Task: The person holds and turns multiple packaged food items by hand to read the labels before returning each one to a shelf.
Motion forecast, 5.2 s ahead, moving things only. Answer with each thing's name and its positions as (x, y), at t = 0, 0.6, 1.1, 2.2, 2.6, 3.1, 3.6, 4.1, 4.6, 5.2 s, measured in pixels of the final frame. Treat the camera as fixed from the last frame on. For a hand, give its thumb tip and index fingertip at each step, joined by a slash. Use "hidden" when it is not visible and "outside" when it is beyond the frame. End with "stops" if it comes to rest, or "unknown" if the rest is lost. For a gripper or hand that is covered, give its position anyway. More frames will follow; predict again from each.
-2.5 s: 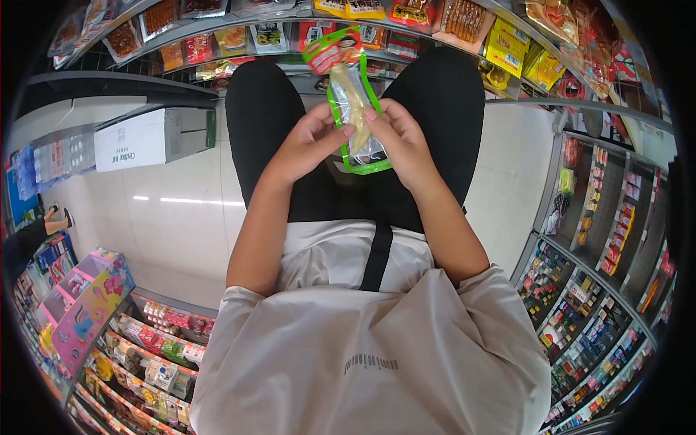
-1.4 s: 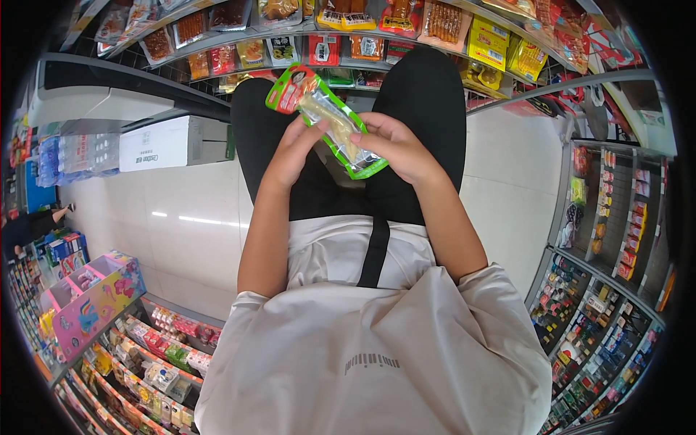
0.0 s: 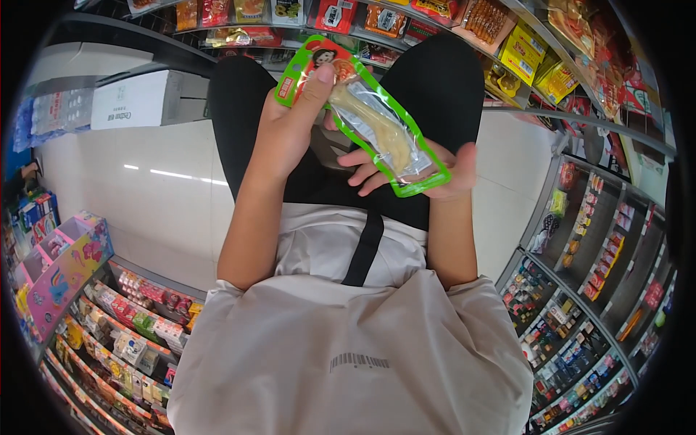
green-edged clear chicken foot packet: (363, 117) (379, 130) (381, 124) (375, 133) (375, 137) (375, 146) (386, 145) (387, 146) (383, 145) (382, 152)
left hand: (325, 66)/(341, 68) (372, 81)/(393, 95) (370, 88)/(382, 96) (335, 69)/(373, 92) (334, 77)/(368, 91) (358, 86)/(380, 119) (385, 115)/(390, 121) (378, 110)/(386, 117) (377, 109)/(388, 106) (379, 111)/(388, 107)
right hand: (470, 144)/(364, 127) (366, 184)/(338, 165) (367, 171)/(343, 143) (371, 175)/(339, 157) (365, 184)/(335, 164) (400, 131)/(340, 142) (417, 99)/(373, 99) (419, 101)/(380, 95) (406, 103)/(373, 100) (399, 102)/(373, 100)

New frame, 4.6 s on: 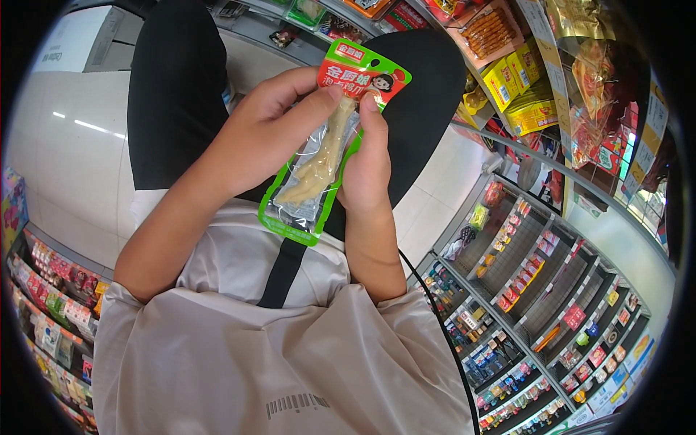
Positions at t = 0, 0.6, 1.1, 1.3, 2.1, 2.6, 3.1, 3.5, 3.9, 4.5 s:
green-edged clear chicken foot packet: (328, 144) (325, 152) (321, 159) (316, 148) (322, 145) (325, 146) (326, 145) (325, 137) (328, 136) (306, 89)
left hand: (337, 95)/(349, 94) (338, 99)/(348, 95) (331, 102)/(341, 103) (322, 97)/(339, 95) (323, 90)/(342, 96) (326, 91)/(344, 99) (324, 92)/(341, 95) (326, 95)/(343, 91) (329, 97)/(344, 93) (302, 49)/(301, 37)
right hand: (374, 96)/(330, 81) (365, 93)/(330, 81) (363, 94)/(328, 89) (349, 98)/(322, 87) (386, 107)/(341, 82) unknown

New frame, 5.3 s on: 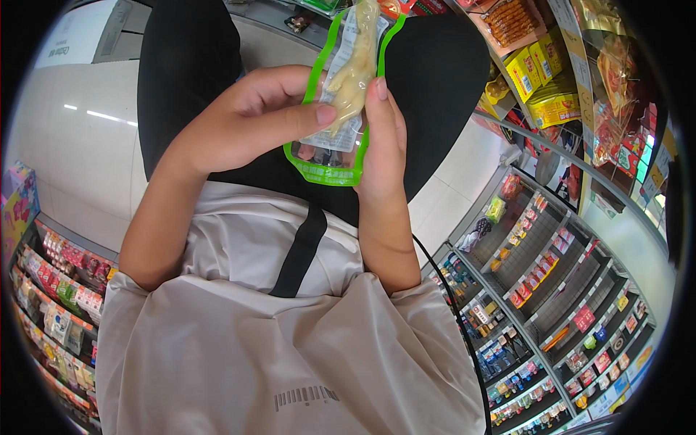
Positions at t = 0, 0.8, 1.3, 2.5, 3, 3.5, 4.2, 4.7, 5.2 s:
green-edged clear chicken foot packet: (350, 71) (340, 31) (340, 37) (281, 108) (292, 119) (270, 143) (299, 100) (303, 100) (293, 86)
left hand: (325, 120)/(348, 105) (314, 77)/(335, 62) (306, 51)/(324, 43) (293, 101)/(311, 118) (288, 159)/(299, 153) (257, 202)/(270, 181) (275, 164)/(288, 163) (276, 178)/(283, 157) (266, 147)/(264, 139)
right hand: (378, 81)/(333, 78) (329, 116)/(336, 80) (309, 113)/(327, 96) (310, 58)/(289, 55) (330, 64)/(312, 47) (316, 73)/(301, 81) (303, 89)/(278, 100) (324, 73)/(295, 84) (292, 98)/(278, 77)

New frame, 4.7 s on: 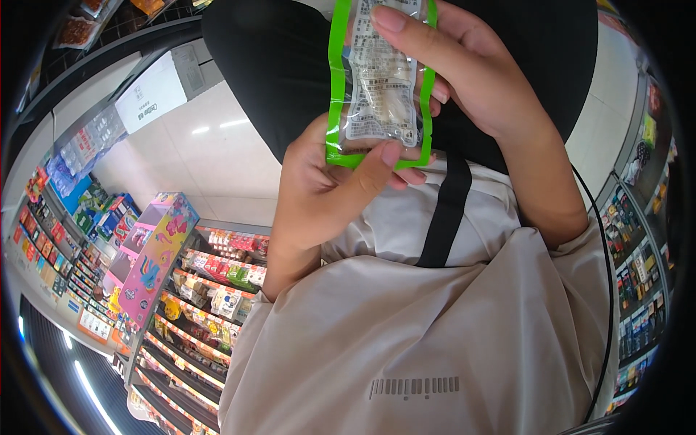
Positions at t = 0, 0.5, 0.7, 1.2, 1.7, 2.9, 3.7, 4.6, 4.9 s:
green-edged clear chicken foot packet: (383, 52) (368, 40) (364, 40) (363, 42) (380, 58) (386, 68) (369, 68) (396, 69) (358, 47)
left hand: (395, 151)/(399, 122) (375, 116)/(374, 106) (379, 123)/(375, 108) (381, 123)/(374, 101) (373, 131)/(381, 113) (376, 157)/(387, 111) (380, 147)/(371, 121) (405, 169)/(401, 120) (357, 112)/(338, 102)
right hand: (381, 13)/(362, 39) (368, 57)/(342, 39) (362, 60)/(341, 45) (364, 53)/(336, 45) (354, 46)/(347, 61) (370, 74)/(353, 66) (384, 108)/(350, 82) (420, 35)/(380, 57) outside/(355, 19)

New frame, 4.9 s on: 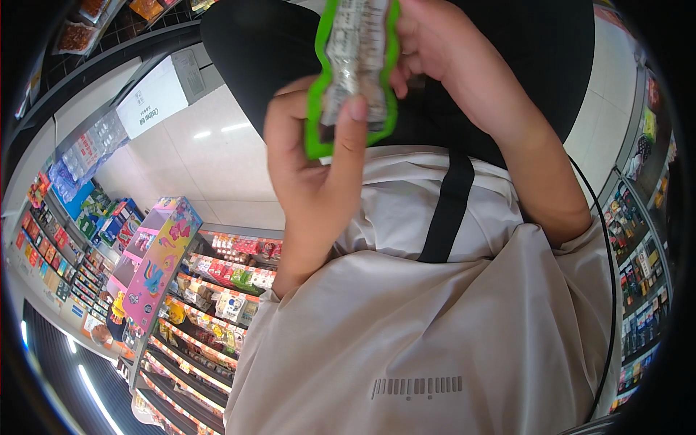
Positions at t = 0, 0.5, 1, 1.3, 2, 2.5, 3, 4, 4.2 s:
green-edged clear chicken foot packet: (357, 43) (403, 5) (411, 12) (393, 8) hidden hidden hidden hidden hidden
left hand: (357, 108)/(339, 99) (422, 147)/(397, 97) (382, 109)/(361, 68) (398, 106)/(406, 87) unknown
right hand: outside/(353, 17) outside/(352, 15) outside/(371, 12) outside/(357, 12) (566, 4)/(486, 28) unknown

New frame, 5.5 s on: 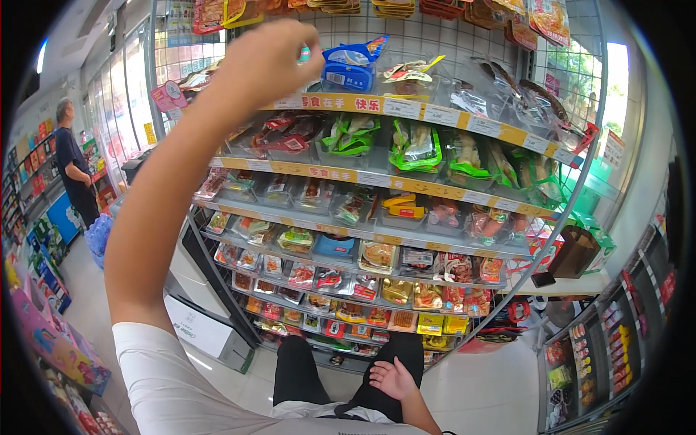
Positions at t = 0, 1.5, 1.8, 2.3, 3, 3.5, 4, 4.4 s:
teal and white snack pouch: (304, 53) (211, 140) (348, 340) (377, 388) (376, 383) (375, 381) (368, 381) (362, 380)
left hand: (316, 53)/(307, 48) (192, 191)/(193, 193) (326, 359)/(328, 352) (363, 392)/(358, 388) (373, 386)/(377, 389) (368, 381)/(372, 390) (361, 377)/(365, 388) (352, 376)/(357, 389)

